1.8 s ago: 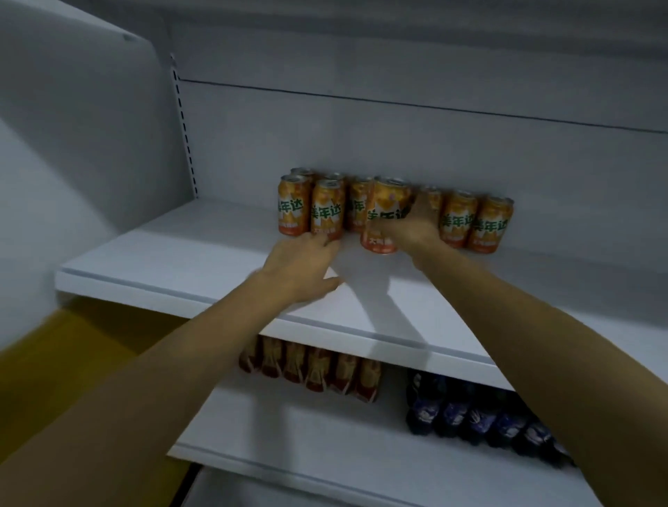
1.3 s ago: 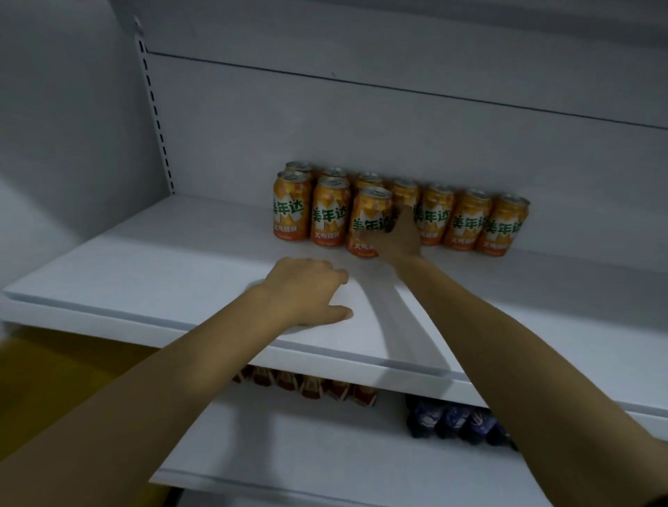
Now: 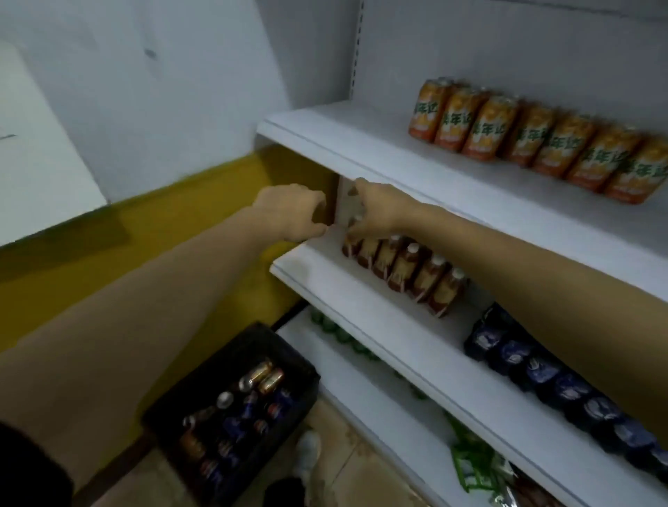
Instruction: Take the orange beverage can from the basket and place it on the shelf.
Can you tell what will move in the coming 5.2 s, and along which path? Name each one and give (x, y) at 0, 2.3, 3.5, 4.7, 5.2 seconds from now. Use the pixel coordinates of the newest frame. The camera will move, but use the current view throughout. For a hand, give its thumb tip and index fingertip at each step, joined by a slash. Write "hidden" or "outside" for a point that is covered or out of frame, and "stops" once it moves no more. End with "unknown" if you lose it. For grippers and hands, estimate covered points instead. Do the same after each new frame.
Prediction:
orange Mirinda can: (192, 445) (197, 437) (413, 375) (519, 104) (515, 141)
left hand: (330, 225)/(322, 202) (183, 454)/(204, 437) (423, 391)/(420, 325) (489, 121)/(521, 142) (468, 193)/(478, 167)
right hand: (341, 238)/(351, 196) (188, 459)/(206, 431) (433, 395)/(409, 379) (507, 105)/(561, 79) (499, 144)/(546, 126)

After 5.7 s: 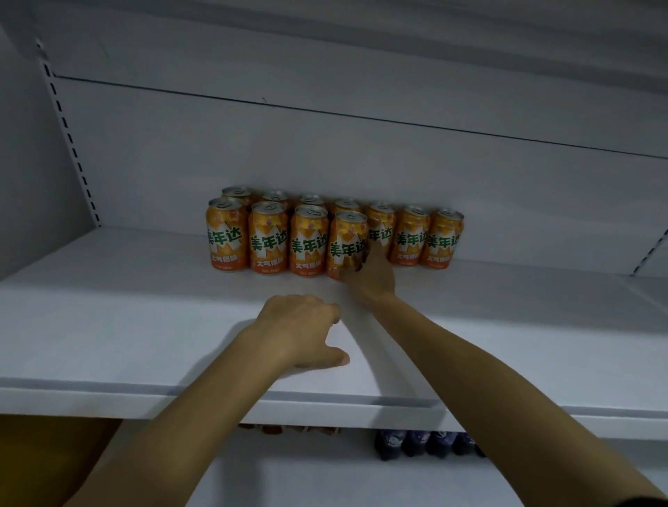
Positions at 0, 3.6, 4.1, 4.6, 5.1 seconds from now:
orange Mirinda can: hidden outside outside (475, 282) (388, 252)
left hand: (351, 350)/(338, 314) outside outside (442, 312)/(443, 309) (400, 347)/(385, 316)
right hand: (335, 266)/(361, 244) outside outside (458, 292)/(476, 244) (373, 254)/(397, 228)

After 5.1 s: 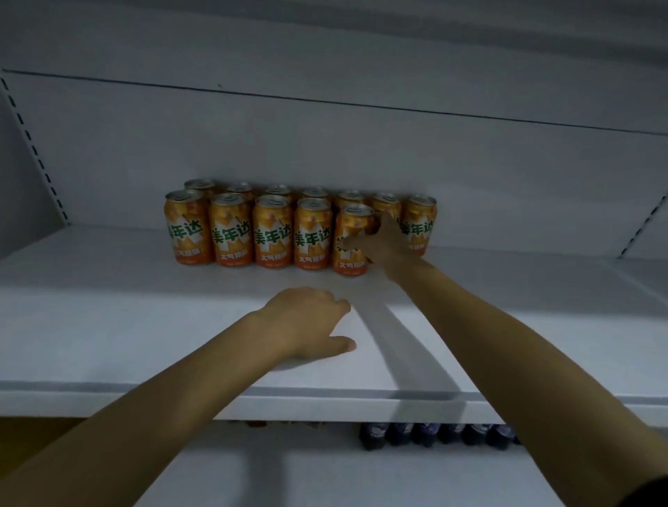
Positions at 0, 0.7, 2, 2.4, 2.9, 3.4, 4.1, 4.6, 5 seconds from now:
left hand: (357, 338)/(347, 306) (352, 338)/(335, 315) outside outside outside outside outside outside outside
right hand: (338, 244)/(366, 217) (339, 275)/(366, 241) outside outside outside outside outside outside unknown

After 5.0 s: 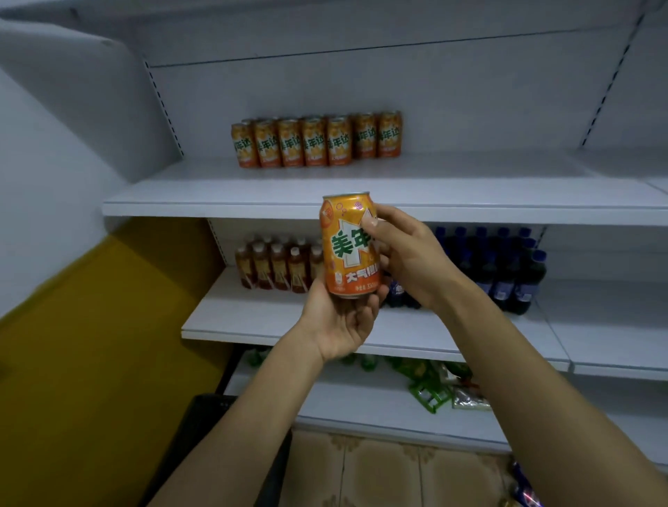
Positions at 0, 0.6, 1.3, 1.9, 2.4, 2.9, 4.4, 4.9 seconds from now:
orange Mirinda can: (351, 245) (352, 155) (367, 139) stops
left hand: (340, 257)/(386, 285) (345, 200)/(334, 187) (359, 191)/(350, 184) (361, 191)/(353, 182) (361, 192)/(352, 186) (380, 180)/(372, 167) (163, 464)/(158, 450) (200, 489)/(203, 492)
right hand: (362, 222)/(357, 210) (332, 151)/(354, 118) (356, 141)/(370, 117) (356, 155)/(379, 139) (351, 154)/(371, 137) (379, 167)/(404, 146) (204, 437)/(213, 431) (204, 480)/(215, 454)

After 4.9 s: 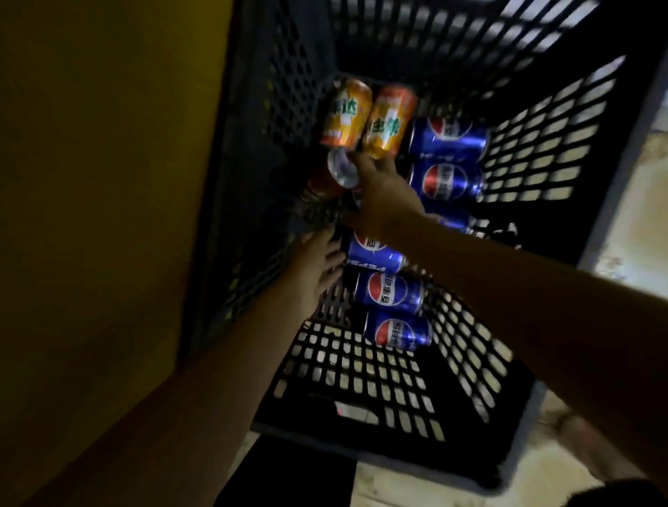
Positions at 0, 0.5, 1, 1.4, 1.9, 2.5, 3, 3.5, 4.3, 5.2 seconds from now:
orange Mirinda can: (332, 175) (381, 244) hidden hidden hidden hidden hidden hidden hidden hidden
left hand: (336, 229)/(339, 231) (374, 237)/(374, 246) unknown
right hand: (340, 209)/(350, 148) (396, 235)/(387, 248) unknown

